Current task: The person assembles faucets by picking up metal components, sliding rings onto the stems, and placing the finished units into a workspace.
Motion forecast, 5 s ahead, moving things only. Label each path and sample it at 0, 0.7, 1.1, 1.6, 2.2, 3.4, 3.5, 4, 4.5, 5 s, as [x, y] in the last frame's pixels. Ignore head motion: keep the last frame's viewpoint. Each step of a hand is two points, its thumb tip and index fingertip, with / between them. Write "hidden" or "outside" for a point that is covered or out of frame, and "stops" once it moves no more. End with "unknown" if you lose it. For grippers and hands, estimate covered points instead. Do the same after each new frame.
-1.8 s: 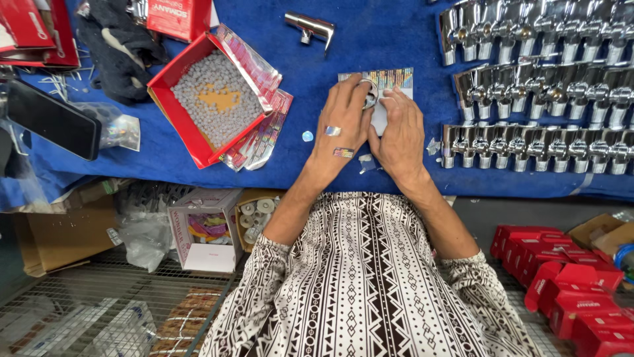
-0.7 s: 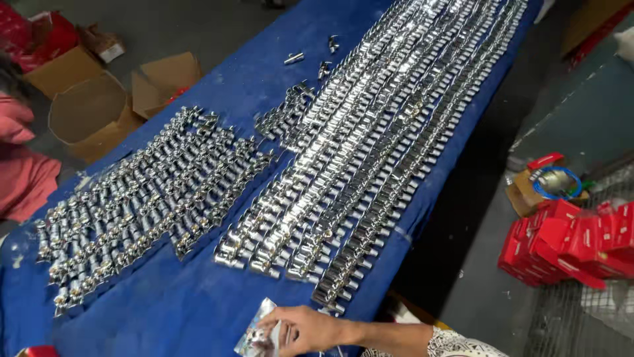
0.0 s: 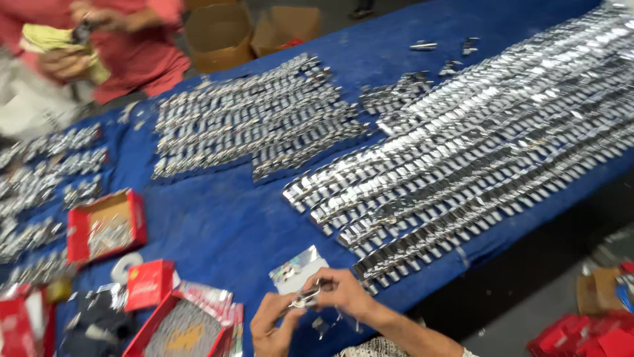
chrome angle faucet: [309, 295] [271, 317] [282, 308] [269, 304] [264, 273] [260, 264] [259, 263] [259, 262] [258, 258] [293, 288]
left hand: [302, 309]/[297, 295] [248, 317]/[264, 315] [259, 302]/[274, 302] [252, 297]/[266, 287] [241, 268]/[249, 263] [240, 258]/[247, 256] [241, 258]/[247, 257] [239, 258]/[247, 256] [241, 256]/[250, 254] [275, 303]/[274, 294]
right hand: [315, 298]/[308, 290] [276, 341]/[267, 311] [280, 322]/[272, 303] [267, 316]/[259, 299] [276, 287]/[268, 271] [265, 278]/[260, 260] [261, 275]/[258, 259] [262, 275]/[257, 260] [259, 270]/[255, 253] [305, 289]/[300, 277]

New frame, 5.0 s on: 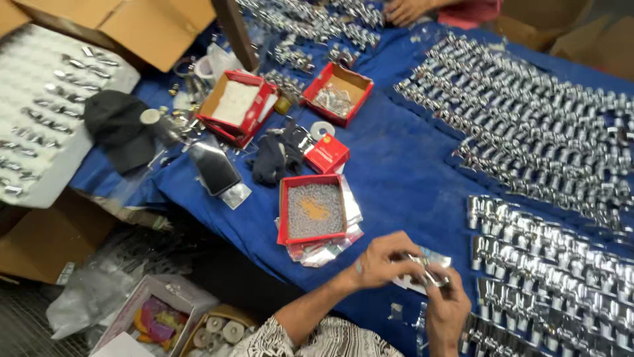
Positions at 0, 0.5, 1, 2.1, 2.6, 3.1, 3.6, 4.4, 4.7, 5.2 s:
chrome angle faucet: [428, 272] [413, 289] [409, 248] [416, 291] [436, 276] [428, 280] [430, 277] [424, 280] [414, 279] [420, 286]
small holographic sticker: [360, 267] [349, 292] hidden hidden hidden hidden hidden hidden hidden hidden
left hand: [416, 268]/[418, 261] [407, 292]/[412, 280] [390, 244]/[401, 248] [317, 207]/[313, 205] [349, 203]/[349, 200] [412, 279]/[420, 270] [417, 281]/[426, 276] [413, 286]/[421, 274] [405, 288]/[412, 261] [402, 299]/[409, 296]
right hand: [426, 281]/[430, 269] [428, 289]/[421, 277] [401, 263]/[411, 247] [406, 299]/[413, 280] [428, 282]/[432, 267] [411, 289]/[423, 276] [410, 286]/[428, 276] [410, 288]/[432, 277] [401, 293]/[418, 275] [412, 297]/[421, 274]

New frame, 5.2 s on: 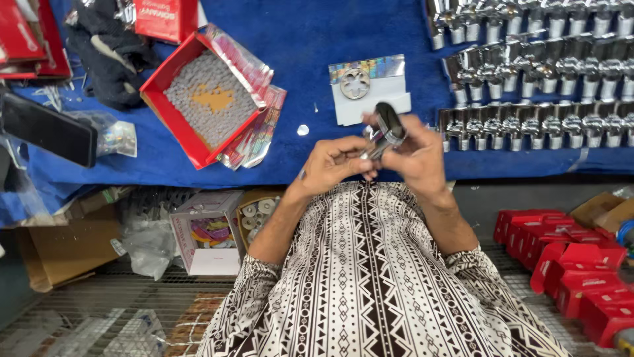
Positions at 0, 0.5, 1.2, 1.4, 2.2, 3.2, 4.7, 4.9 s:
chrome angle faucet: [384, 131] [350, 16] [353, 16] [348, 45] [347, 92] [361, 88] [376, 84] [367, 90]
small holographic sticker: hidden [321, 135] [316, 187] [334, 169] [416, 89] [360, 111] hidden hidden
left hand: [368, 162]/[378, 148] [334, 52]/[314, 41] [339, 54]/[325, 45] [324, 82]/[342, 77] [337, 126]/[363, 121] [352, 124]/[363, 121] [379, 122]/[389, 115] [371, 125]/[385, 119]
right hand: [380, 152]/[379, 118] [352, 143]/[358, 125] [324, 185]/[330, 184] [359, 182]/[366, 188] [430, 100]/[430, 95] [384, 117]/[373, 114] [395, 117]/[379, 104] [406, 123]/[411, 101]

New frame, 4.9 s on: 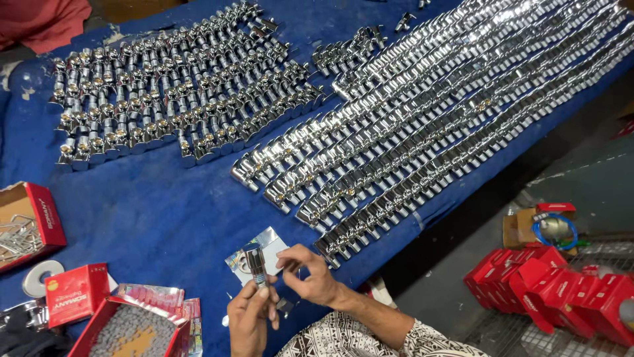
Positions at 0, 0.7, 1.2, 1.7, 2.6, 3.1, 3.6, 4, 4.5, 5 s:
chrome angle faucet: [258, 265] [278, 266] [288, 261] [287, 272] [301, 217] stops
left hand: [264, 289]/[273, 279] [269, 290]/[285, 292] [285, 284]/[291, 274] [290, 282]/[291, 278] [291, 277]/[292, 271] [297, 283]/[297, 277] [309, 283]/[305, 280] [315, 288]/[308, 289] [301, 289]/[298, 283] [194, 230]/[204, 229]
right hand: [284, 274]/[275, 261] [286, 278]/[277, 263] [294, 270]/[294, 256] [293, 273]/[289, 260] [296, 232]/[297, 221] [299, 257]/[296, 248] [304, 294]/[297, 298] [313, 307]/[307, 308] [292, 288]/[290, 289] [207, 214]/[194, 205]

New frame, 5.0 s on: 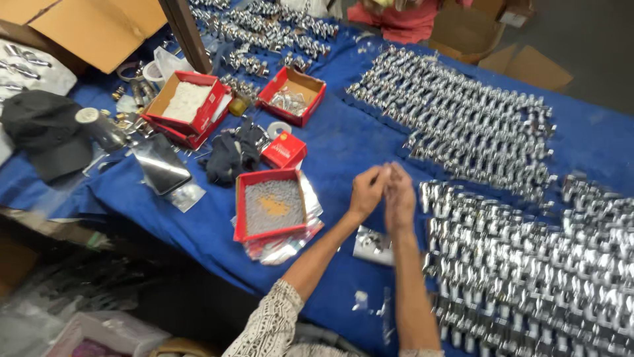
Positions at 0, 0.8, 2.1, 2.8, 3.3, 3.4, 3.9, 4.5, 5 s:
chrome angle faucet: hidden hidden hidden [402, 132] [404, 128] [402, 121] [395, 184] [395, 205] [397, 200]
left hand: [385, 176]/[386, 183] [378, 162]/[377, 149] [380, 157]/[380, 145] [392, 128]/[405, 119] [402, 134]/[408, 127] [405, 131]/[408, 123] [390, 184]/[388, 177] [389, 199]/[392, 192] [379, 186]/[377, 179]
right hand: [398, 177]/[393, 167] [369, 178]/[371, 166] [371, 179]/[371, 168] [412, 172]/[407, 169] [412, 178]/[407, 175] [411, 180]/[408, 176] [395, 189]/[402, 176] [405, 199]/[397, 198] [390, 209]/[401, 195]

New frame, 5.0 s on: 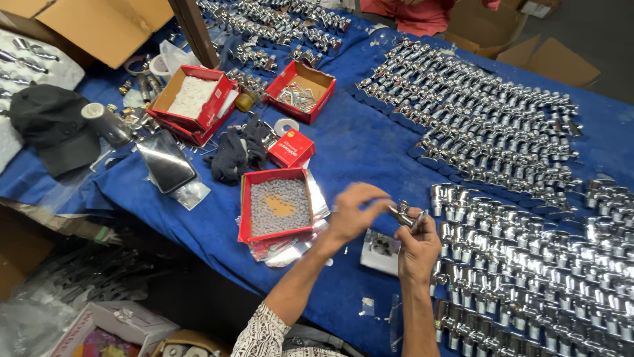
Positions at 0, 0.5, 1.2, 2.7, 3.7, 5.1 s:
chrome angle faucet: [407, 217] [416, 221] [419, 219] [404, 226] [415, 230] [377, 193]
left hand: [388, 205]/[385, 197] [292, 186]/[291, 185] [298, 184]/[296, 183] [391, 229]/[394, 223] [391, 229]/[398, 220] [381, 198]/[371, 201]
right hand: [398, 227]/[411, 212] [427, 232]/[433, 218] [432, 226]/[433, 213] [390, 231]/[407, 222] [399, 240]/[414, 224] [353, 231]/[358, 217]

